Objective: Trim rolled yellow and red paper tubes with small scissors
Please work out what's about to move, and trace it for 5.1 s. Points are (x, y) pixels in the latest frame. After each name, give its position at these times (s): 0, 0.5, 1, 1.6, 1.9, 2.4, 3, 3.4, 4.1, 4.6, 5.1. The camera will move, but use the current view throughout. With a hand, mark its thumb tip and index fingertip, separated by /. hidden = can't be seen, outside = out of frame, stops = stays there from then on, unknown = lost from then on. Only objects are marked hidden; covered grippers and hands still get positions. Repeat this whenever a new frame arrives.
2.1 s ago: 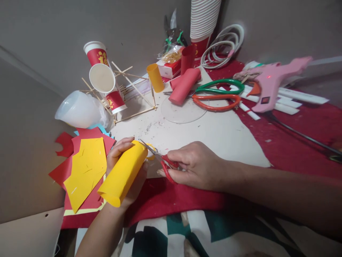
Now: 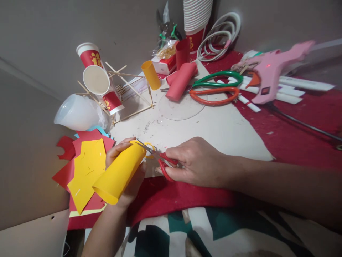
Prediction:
yellow paper tube: (120, 172) (119, 171) (118, 170) (118, 172) (116, 172) (111, 166) (115, 141) (113, 147) (112, 170) (122, 180) (121, 180)
small red-handled scissors: (159, 157) (159, 157) (159, 157) (160, 157) (159, 156) (160, 154) (162, 149) (161, 150) (159, 154) stops
left hand: (145, 162)/(129, 146) (145, 162)/(130, 146) (144, 163)/(131, 146) (144, 165)/(132, 147) (143, 165)/(131, 148) (136, 164)/(124, 146) (120, 146)/(128, 140) (128, 157)/(123, 139) (139, 159)/(119, 144) (149, 165)/(127, 148) (149, 164)/(128, 147)
right hand: (162, 166)/(177, 168) (161, 166)/(176, 168) (161, 166)/(176, 168) (161, 167)/(176, 168) (161, 166)/(177, 169) (162, 163)/(179, 168) (161, 159)/(179, 165) (160, 162)/(180, 167) (160, 164)/(175, 167) (163, 166)/(173, 165) (163, 164)/(174, 166)

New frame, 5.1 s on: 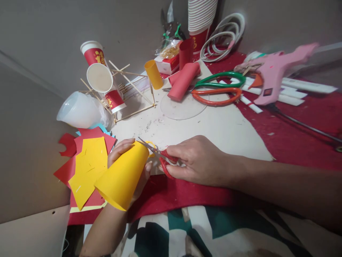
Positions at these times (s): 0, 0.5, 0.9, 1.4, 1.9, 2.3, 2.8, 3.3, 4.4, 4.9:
yellow paper tube: (123, 176) (118, 171) (116, 171) (120, 171) (120, 170) (113, 166) (122, 177) (120, 175) (119, 173) (118, 172)
left hand: (151, 162)/(131, 144) (146, 159)/(126, 142) (142, 157)/(124, 141) (145, 159)/(130, 145) (147, 163)/(129, 142) (140, 156)/(121, 143) (147, 159)/(125, 150) (146, 157)/(128, 145) stops
right hand: (164, 162)/(175, 164) (163, 161)/(175, 165) (162, 165)/(177, 166) (162, 165)/(176, 165) (164, 164)/(176, 165) (161, 164)/(180, 170) (163, 171)/(180, 174) (163, 170)/(177, 171) (165, 167)/(177, 168) (162, 166)/(179, 168)

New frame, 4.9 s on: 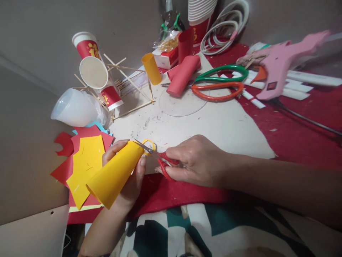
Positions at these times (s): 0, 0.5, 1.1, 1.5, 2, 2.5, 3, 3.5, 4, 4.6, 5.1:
yellow paper tube: (115, 173) (115, 174) (115, 173) (115, 173) (113, 172) (114, 167) (115, 165) (118, 172) (114, 172) (115, 170) (116, 166)
left hand: (143, 156)/(125, 143) (142, 155)/(127, 143) (141, 156)/(126, 143) (141, 156)/(127, 143) (144, 157)/(126, 144) (141, 158)/(127, 144) (142, 159)/(125, 142) (146, 162)/(130, 142) (146, 161)/(129, 140) (147, 158)/(130, 138) (148, 157)/(130, 137)

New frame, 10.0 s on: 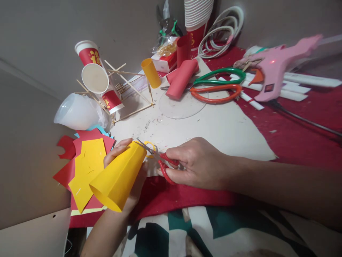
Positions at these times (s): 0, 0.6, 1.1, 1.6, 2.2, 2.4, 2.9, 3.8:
yellow paper tube: (119, 176) (121, 181) (117, 181) (118, 179) (119, 179) (121, 178) (115, 167) (123, 142)
small red-handled scissors: (160, 158) (159, 159) (159, 158) (160, 158) (160, 157) (160, 158) (162, 150) (165, 139)
left hand: (146, 160)/(127, 147) (147, 163)/(126, 150) (144, 162)/(125, 147) (145, 163)/(127, 148) (144, 165)/(129, 149) (146, 165)/(133, 150) (141, 165)/(127, 146) (119, 145)/(129, 138)
right hand: (162, 167)/(178, 169) (163, 167)/(179, 170) (163, 166)/(180, 170) (163, 166)/(179, 170) (163, 167)/(180, 169) (161, 167)/(180, 169) (163, 160)/(180, 165) (174, 147)/(177, 146)

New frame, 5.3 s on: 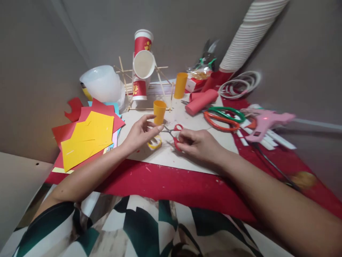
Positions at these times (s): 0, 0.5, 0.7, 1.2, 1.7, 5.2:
small red-handled scissors: (173, 133) (173, 152) (173, 156) (168, 151) (182, 133) (177, 140)
left hand: (163, 126)/(158, 117) (181, 145)/(176, 149) (179, 145)/(173, 153) (175, 141)/(167, 149) (163, 136)/(158, 127) unknown
right hand: (178, 144)/(186, 146) (171, 157)/(179, 159) (169, 164)/(177, 164) (167, 157)/(170, 156) (175, 141)/(184, 143) (236, 221)/(224, 202)

